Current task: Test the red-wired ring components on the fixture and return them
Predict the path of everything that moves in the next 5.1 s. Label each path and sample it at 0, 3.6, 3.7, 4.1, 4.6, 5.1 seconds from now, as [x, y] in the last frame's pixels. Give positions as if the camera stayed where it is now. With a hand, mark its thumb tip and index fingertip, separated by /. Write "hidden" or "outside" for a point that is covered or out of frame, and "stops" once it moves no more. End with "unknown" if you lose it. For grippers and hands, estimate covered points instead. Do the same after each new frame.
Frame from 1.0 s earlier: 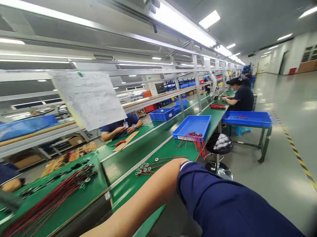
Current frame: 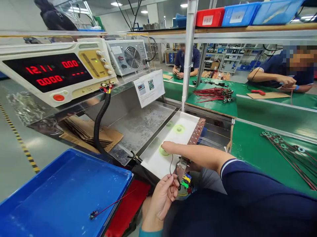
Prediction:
red-wired ring component: [171, 161] [173, 152] [171, 153] [170, 152] [171, 154] [172, 154]
left hand: [174, 175]/[175, 177] [184, 169]/[178, 171] [184, 169]/[177, 173] [184, 168]/[175, 175] [185, 171]/[176, 176] [185, 170]/[177, 176]

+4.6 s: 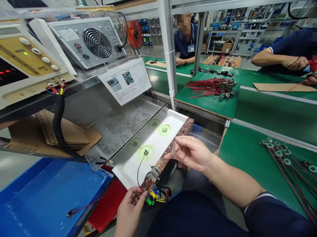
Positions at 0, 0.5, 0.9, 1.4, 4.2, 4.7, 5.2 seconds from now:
left hand: [147, 191]/[141, 193] [148, 191]/[143, 192] [148, 190]/[142, 192] [148, 191]/[142, 192] [152, 190]/[149, 193] [151, 190]/[149, 194] [150, 190]/[148, 196]
right hand: [176, 137]/[177, 151] [172, 143]/[173, 153] [167, 162]/[166, 145] [167, 168]/[162, 150] unknown

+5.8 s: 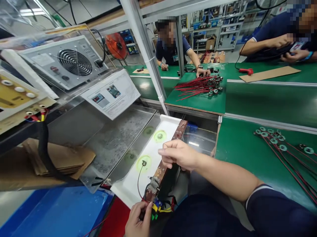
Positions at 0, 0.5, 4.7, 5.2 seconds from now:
red-wired ring component: [139, 177] [138, 177] outside hidden
right hand: [158, 153]/[172, 157] [163, 143]/[174, 150] [313, 106]/outside unknown

